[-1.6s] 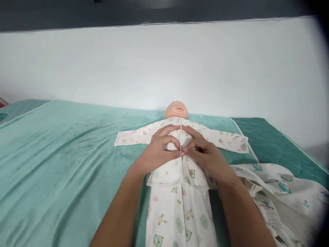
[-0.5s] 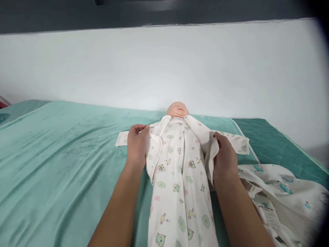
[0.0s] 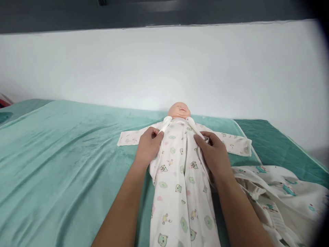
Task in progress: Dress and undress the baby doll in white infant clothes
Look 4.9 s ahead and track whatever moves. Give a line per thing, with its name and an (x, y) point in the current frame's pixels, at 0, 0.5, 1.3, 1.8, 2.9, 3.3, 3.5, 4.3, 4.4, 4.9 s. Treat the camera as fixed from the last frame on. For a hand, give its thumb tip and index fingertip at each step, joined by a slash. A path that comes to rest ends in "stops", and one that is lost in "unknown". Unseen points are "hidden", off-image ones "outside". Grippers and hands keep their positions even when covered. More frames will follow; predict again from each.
baby doll: (180, 144) (180, 144) (180, 144) (180, 144) (180, 144) (180, 144) (179, 144) (194, 147) (193, 147) (185, 146)
white printed baby shirt: (200, 141) (211, 149) (205, 145) (210, 151) (152, 156) (151, 155) (150, 155) (159, 152) (158, 152) (153, 155)
left hand: (162, 132)/(160, 138) (143, 131)/(143, 135) (155, 130)/(160, 123) (143, 128)/(147, 124) (143, 132)/(143, 133) (142, 132)/(142, 132) (142, 130)/(142, 129) (135, 135)/(142, 127) (136, 135)/(142, 126) (139, 134)/(142, 128)
right hand: (196, 136)/(198, 134) (221, 137)/(226, 138) (204, 133)/(201, 127) (212, 129)/(208, 126) (149, 134)/(147, 132) (147, 136)/(147, 135) (148, 136)/(148, 136) (161, 126)/(157, 124) (158, 127)/(155, 124) (158, 129)/(157, 123)

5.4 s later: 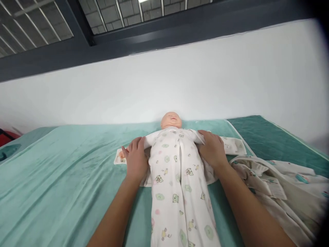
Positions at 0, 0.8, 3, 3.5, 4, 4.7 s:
baby doll: (174, 152) (172, 152) hidden (166, 155) stops
white printed baby shirt: (205, 161) (205, 159) (210, 157) stops
white printed baby pants: (180, 192) (180, 192) (180, 192) (170, 198) (172, 206) (174, 234)
left hand: (141, 151)/(145, 138) (195, 142)/(200, 138) unknown
right hand: (205, 143)/(199, 132) (209, 137)/(211, 136) (195, 136)/(192, 125) (167, 154)/(169, 134) (164, 165)/(167, 136) (178, 165)/(190, 172)

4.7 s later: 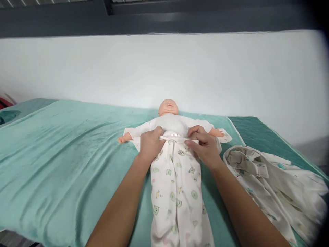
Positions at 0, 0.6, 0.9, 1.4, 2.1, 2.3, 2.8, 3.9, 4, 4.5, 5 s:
white printed baby pants: (177, 192) (177, 190) (175, 192) (174, 185) (176, 179) (177, 182) (177, 184) (176, 176) (178, 176) (178, 181) (180, 242)
left hand: (161, 137)/(159, 138) (155, 142)/(157, 147) (152, 159)/(154, 165) (156, 154)/(157, 152) (160, 152)/(159, 152) (161, 165)/(159, 170) (168, 168)/(160, 165) (167, 179)/(163, 177) (167, 183)/(162, 178) (167, 178)/(162, 173) outside
right hand: (187, 141)/(196, 148) (185, 154)/(193, 151) (182, 152)/(192, 153) (187, 148)/(192, 146) (187, 145)/(192, 151) (187, 147)/(192, 153) (191, 161)/(205, 172) (184, 161)/(187, 161) (184, 161)/(187, 162) (185, 229)/(190, 191) outside/(205, 240)

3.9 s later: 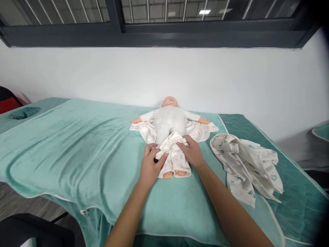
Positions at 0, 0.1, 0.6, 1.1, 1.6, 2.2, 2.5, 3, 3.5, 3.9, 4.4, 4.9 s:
baby doll: (170, 123) (170, 123) (170, 123) (170, 123) (170, 123) (170, 123) (170, 123) (170, 123) (170, 123) (169, 124) (125, 113) (105, 118)
white printed baby pants: (173, 156) (174, 155) (174, 158) (173, 193) hidden hidden (222, 232) (154, 157) (133, 150) (132, 145) stops
left hand: (165, 152)/(162, 152) (165, 155)/(162, 153) (166, 152)/(162, 150) (166, 195)/(153, 197) unknown
right hand: (178, 141)/(180, 143) (178, 141)/(181, 143) (176, 179)/(181, 159) (183, 192)/(188, 181) unknown

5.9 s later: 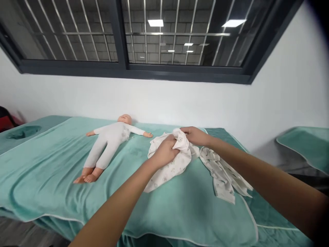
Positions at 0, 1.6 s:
white printed baby shirt: (185, 145) (111, 179)
white printed baby pants: (167, 163) (105, 191)
left hand: (180, 148)/(185, 149) (101, 179)/(103, 166)
right hand: (180, 137)/(175, 137) (159, 182)/(155, 170)

